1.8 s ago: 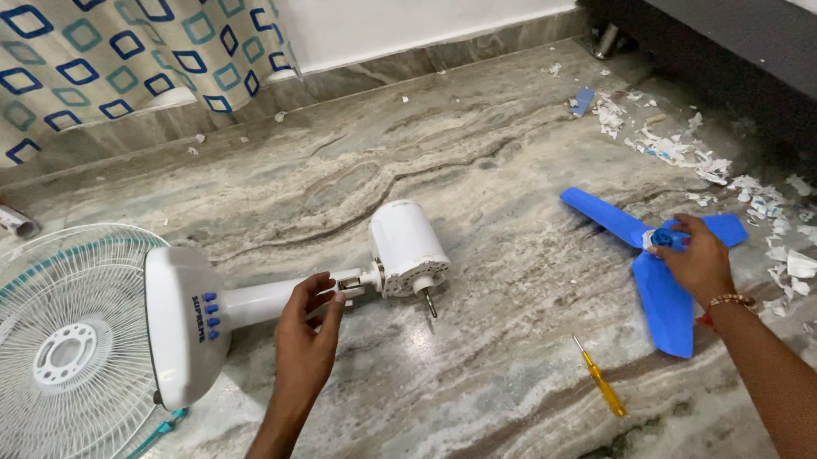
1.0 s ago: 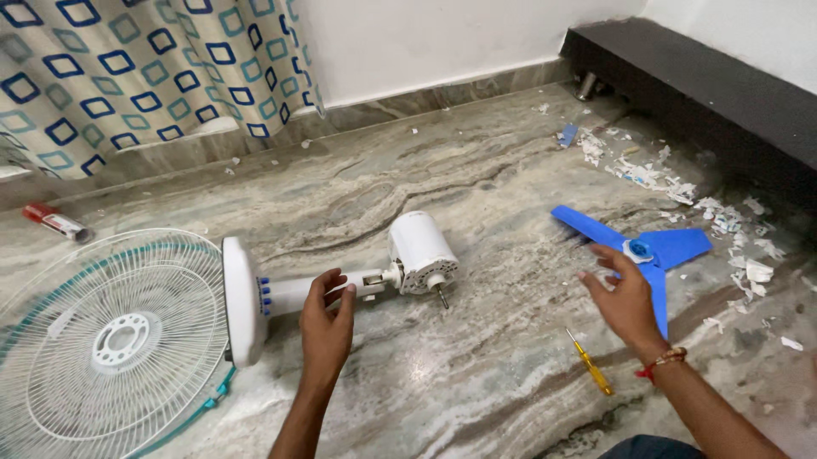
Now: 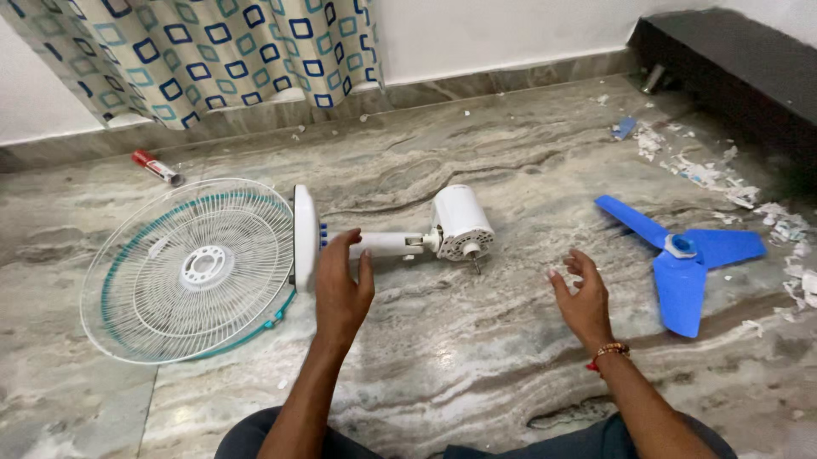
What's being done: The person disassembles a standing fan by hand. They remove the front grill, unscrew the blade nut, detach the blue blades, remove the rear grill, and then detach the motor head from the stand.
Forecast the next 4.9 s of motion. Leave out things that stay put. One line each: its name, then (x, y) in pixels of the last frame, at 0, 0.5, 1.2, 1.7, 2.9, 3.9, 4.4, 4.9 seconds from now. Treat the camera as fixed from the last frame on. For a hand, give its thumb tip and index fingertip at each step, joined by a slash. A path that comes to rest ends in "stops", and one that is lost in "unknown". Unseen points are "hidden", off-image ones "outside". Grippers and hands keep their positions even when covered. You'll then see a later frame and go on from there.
white fan stand with motor head: (387, 244) (382, 251) (400, 258) (416, 259) (423, 273) (430, 274) (429, 275) (425, 270)
left hand: (365, 251)/(356, 230) (329, 243)/(280, 219) (352, 249)/(307, 230) (363, 240)/(308, 214) (360, 260)/(334, 199) (403, 278)/(416, 251) (399, 277)/(414, 255) (399, 284)/(414, 253)
right hand: (553, 274)/(572, 251) (579, 262)/(592, 246) (535, 281)/(537, 268) (532, 286)/(535, 272) (519, 299)/(538, 261) (522, 303)/(543, 261) (534, 297)/(535, 253) (542, 283)/(546, 253)

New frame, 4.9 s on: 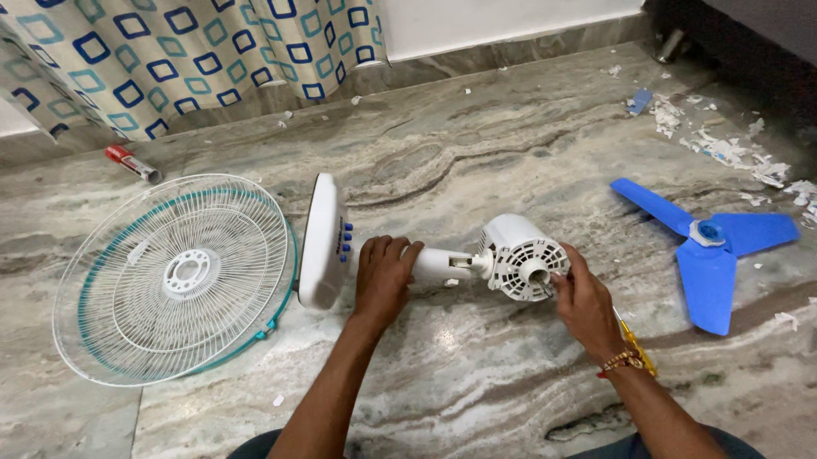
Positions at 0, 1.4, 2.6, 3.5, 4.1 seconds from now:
white fan stand with motor head: (431, 264) (422, 265) (420, 264) (398, 264) (403, 263)
left hand: (404, 281)/(419, 248) (405, 287)/(407, 239) (402, 283)/(403, 245) (431, 289)/(422, 244) (428, 288)/(419, 247)
right hand: (559, 276)/(563, 244) (520, 298)/(554, 234) (518, 309)/(547, 248) (525, 296)/(541, 244) (527, 288)/(544, 242)

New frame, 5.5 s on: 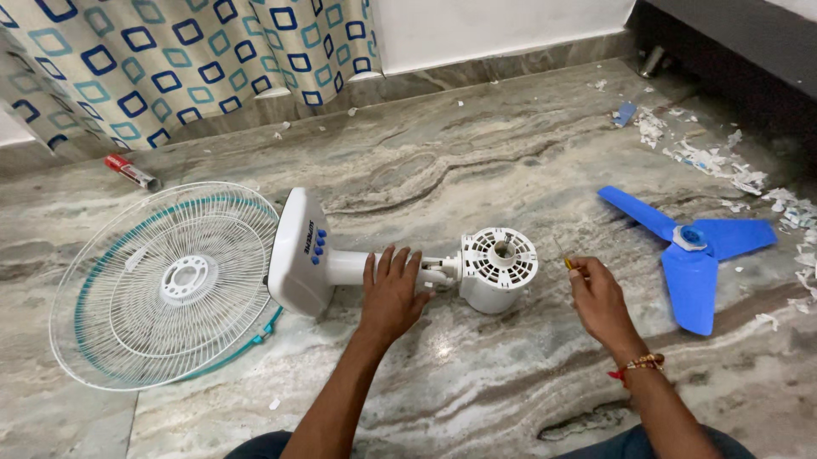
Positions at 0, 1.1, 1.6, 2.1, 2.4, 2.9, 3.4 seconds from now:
white fan stand with motor head: (401, 269) (395, 276) (390, 278) stops
yellow screwdriver: (569, 264) (545, 287) (537, 288) (534, 278) (538, 280) (531, 277) (532, 277)
left hand: (431, 293)/(416, 253) (482, 317)/(462, 250) (477, 315)/(459, 250) (476, 318)/(470, 243) (475, 321)/(470, 243) (474, 323)/(466, 241) (483, 323)/(464, 240)
right hand: (573, 275)/(573, 267) (521, 298)/(518, 292) (516, 292)/(520, 260) (516, 281)/(518, 259) stops

